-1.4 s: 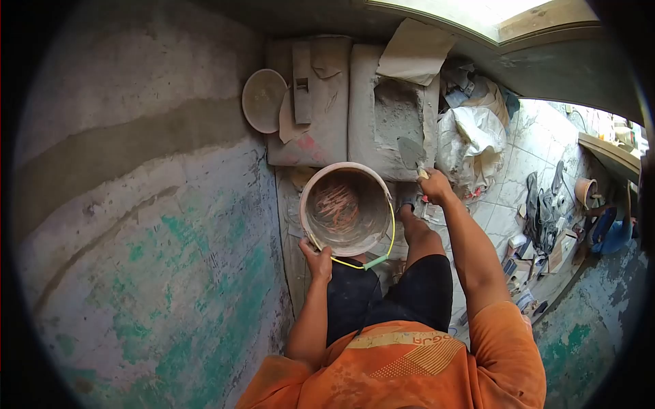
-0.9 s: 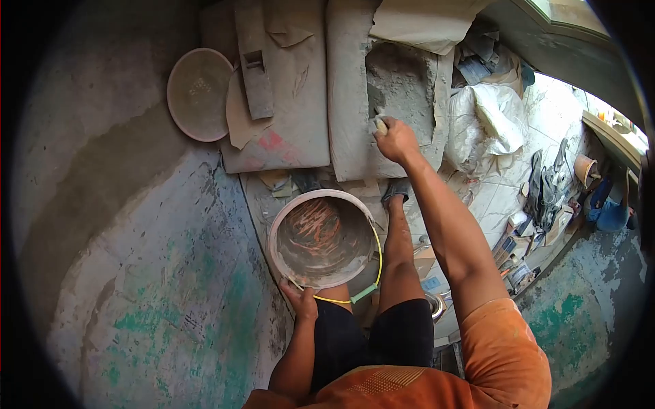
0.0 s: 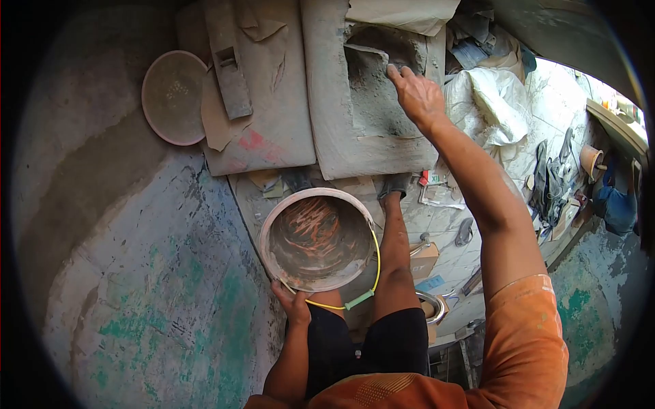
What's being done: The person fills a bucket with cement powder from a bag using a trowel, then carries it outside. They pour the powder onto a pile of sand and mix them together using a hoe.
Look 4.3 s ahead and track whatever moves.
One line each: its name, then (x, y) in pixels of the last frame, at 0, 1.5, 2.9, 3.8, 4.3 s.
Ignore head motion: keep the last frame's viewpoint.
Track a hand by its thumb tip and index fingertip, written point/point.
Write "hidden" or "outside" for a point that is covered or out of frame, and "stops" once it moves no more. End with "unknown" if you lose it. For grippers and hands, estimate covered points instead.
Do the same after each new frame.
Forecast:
pink bucket with yellow handle: (316, 240) (312, 233) (299, 231) (300, 218) (273, 164)
wooden-handled metal trowel: (377, 61) (426, 100) (417, 106) (409, 112) (378, 90)
left hand: (304, 292)/(283, 276) (299, 285)/(279, 268) (287, 285)/(266, 267) (286, 273)/(263, 256) (234, 216)/(209, 193)
right hand: (404, 83)/(393, 70) (420, 123)/(431, 102) (401, 117)/(420, 111) (395, 126)/(404, 118) (374, 106)/(380, 89)

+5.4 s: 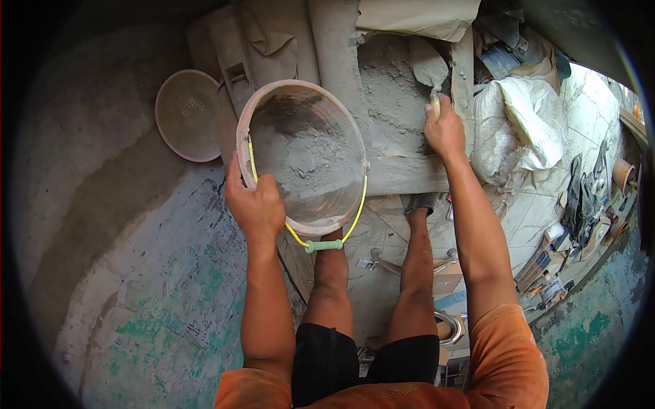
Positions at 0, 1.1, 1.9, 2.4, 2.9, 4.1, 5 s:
pink bucket with yellow handle: (302, 156) (303, 155) (304, 154) (296, 171) (246, 127) (274, 120) (274, 120)
wooden-handled metal trowel: (431, 78) (331, 170) (401, 137) (396, 114) (404, 112) (415, 80) (390, 114)
left hand: (262, 177)/(249, 150) (262, 166)/(251, 139) (262, 164)/(248, 135) (239, 200)/(230, 164) (208, 187)/(188, 155) (347, 301)/(326, 275) unknown
right hand: (430, 106)/(439, 96) (376, 204)/(374, 179) (408, 148)/(411, 142) (402, 144)/(401, 140) (421, 187)/(424, 162) (409, 99)/(420, 88) (401, 195)/(415, 162)

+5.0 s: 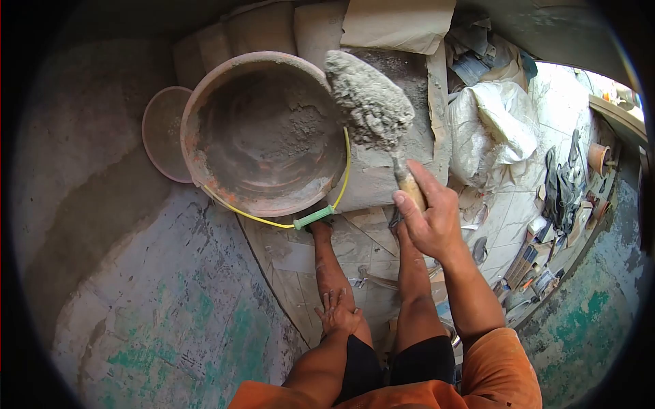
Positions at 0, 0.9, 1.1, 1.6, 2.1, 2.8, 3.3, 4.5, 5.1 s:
wooden-handled metal trowel: (381, 120) (403, 160) (392, 163) (396, 160) (380, 159) (375, 151) (379, 152) (418, 124) (418, 108)
right hand: (397, 194)/(406, 162) (432, 187)/(431, 173) (424, 180)/(420, 180) (409, 193)/(412, 186) (398, 182)/(397, 180) (389, 179)/(387, 162) (373, 184)/(382, 166) (404, 139)/(422, 124) (409, 130)/(418, 114)

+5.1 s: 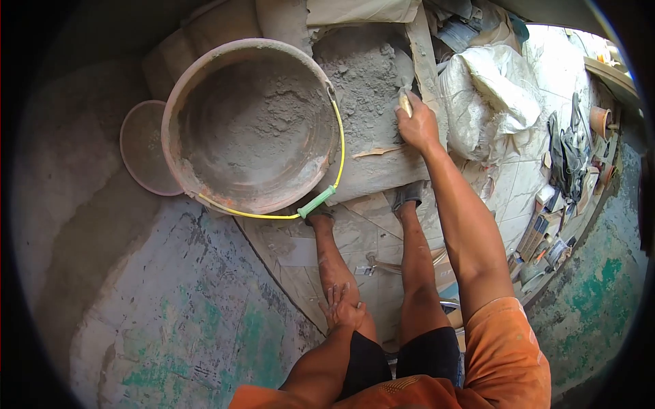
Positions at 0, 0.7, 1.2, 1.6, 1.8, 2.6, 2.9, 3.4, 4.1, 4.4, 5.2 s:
pink bucket with yellow handle: (252, 127) (252, 127) (252, 127) (252, 127) (252, 129) (174, 182) (184, 163) (183, 162) (262, 227) (209, 172) (193, 139)
wooden-handled metal trowel: (404, 82) (360, 103) (367, 94) (314, 107) (364, 101) (349, 114) (370, 126) (411, 133) (445, 153) (438, 152) (451, 157)
left hand: (363, 304)/(345, 283) (358, 304)/(342, 284) (348, 304)/(331, 284) (275, 222)/(258, 199) (265, 189)/(257, 183) (199, 237)/(202, 218) (199, 213)/(217, 197) (220, 208)/(224, 192) (277, 276)/(272, 256) (248, 224)/(248, 203) (225, 194)/(228, 180)
right hand: (397, 107)/(406, 88) (358, 108)/(362, 103) (383, 160)/(392, 135) (342, 183)/(344, 145) (385, 181)/(398, 147) (361, 199)/(379, 170) (375, 191)/(389, 164) (414, 185)/(417, 170) (447, 204)/(447, 187) (438, 208)/(442, 184) (450, 206)/(454, 188)

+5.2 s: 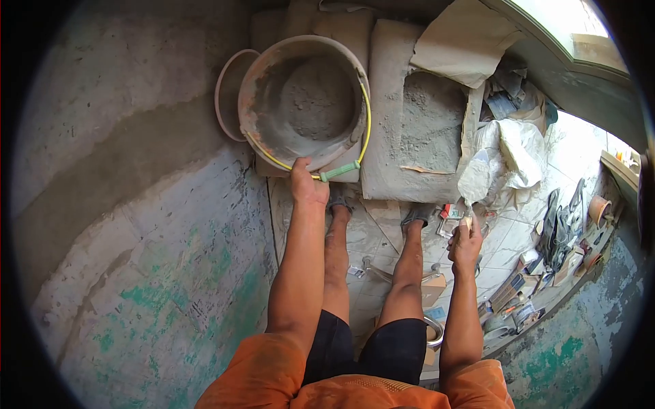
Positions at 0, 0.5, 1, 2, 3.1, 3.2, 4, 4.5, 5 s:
pink bucket with yellow handle: (304, 103) (317, 118) stops
wooden-handled metal trowel: (472, 188) (450, 116) (426, 109) (450, 130) (416, 136) (365, 128) (410, 125) (435, 121) (433, 118)
left hand: (308, 155)/(309, 146) (333, 159)/(342, 152) (345, 296)/(317, 266) (345, 280)/(330, 251) (351, 279)/(334, 250) (351, 278)/(334, 250) (337, 277)/(320, 252) unknown
right hand: (463, 220)/(467, 210) (444, 134)/(453, 126) (427, 139)/(433, 130) (443, 155)/(456, 145) (409, 184)/(422, 159) (385, 188)/(393, 159) (409, 136)/(415, 128) (432, 165)/(442, 152) (420, 166)/(435, 148)

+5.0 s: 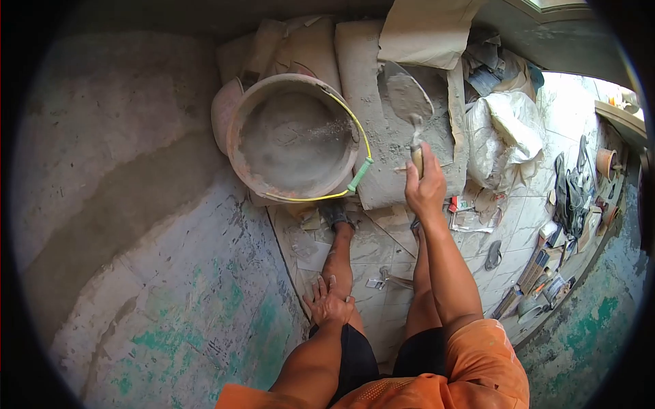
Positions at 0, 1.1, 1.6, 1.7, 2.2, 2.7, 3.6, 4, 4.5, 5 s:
wooden-handled metal trowel: (411, 110) (419, 117) (383, 117) (421, 109) (418, 146) (404, 150) (358, 133) (439, 110) (393, 118) (417, 120)
right hand: (410, 164)/(421, 141) (428, 149)/(433, 138) (394, 181)/(402, 153) (424, 161)/(433, 140) (422, 156)/(425, 149) (411, 161)/(413, 159) (389, 189)/(390, 159) (437, 138)/(446, 126) (391, 126)/(398, 118) (425, 166)/(433, 151)

